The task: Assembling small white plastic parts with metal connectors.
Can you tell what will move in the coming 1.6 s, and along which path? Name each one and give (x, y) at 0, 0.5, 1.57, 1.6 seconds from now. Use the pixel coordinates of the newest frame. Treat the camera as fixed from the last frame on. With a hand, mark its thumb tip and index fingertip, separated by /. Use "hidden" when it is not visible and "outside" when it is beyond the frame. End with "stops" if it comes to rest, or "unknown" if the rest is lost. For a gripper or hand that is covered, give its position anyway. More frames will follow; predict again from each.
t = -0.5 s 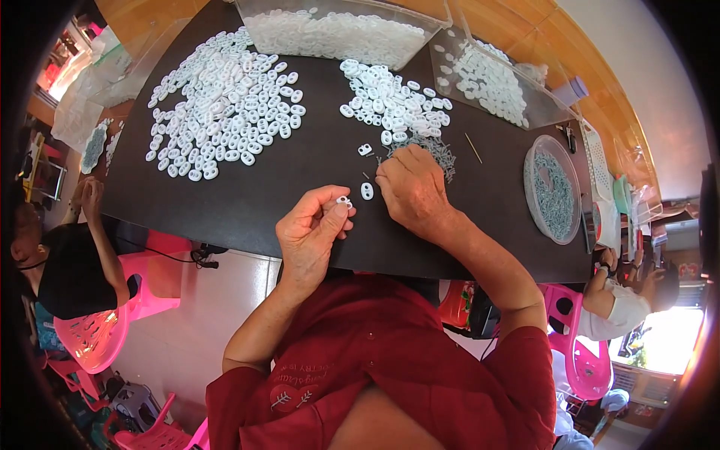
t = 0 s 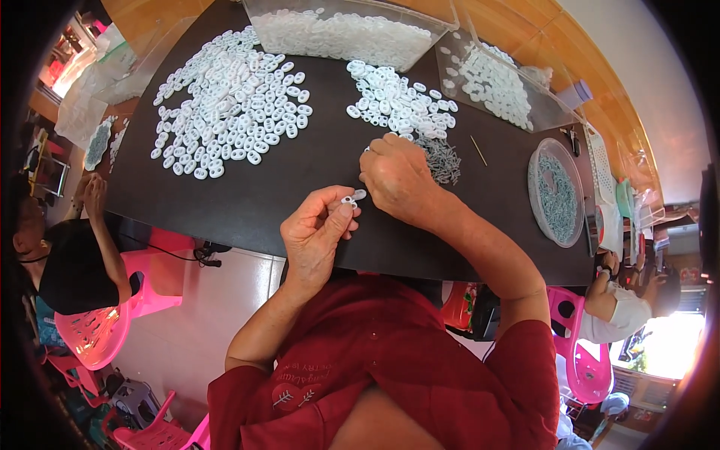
left hand: (347, 205)/(350, 192) (348, 202)/(351, 190) (363, 209)/(363, 203) (362, 210)/(362, 203)
right hand: (366, 172)/(374, 171) (375, 181)/(379, 176) (371, 208)/(371, 195) (369, 208)/(371, 196)

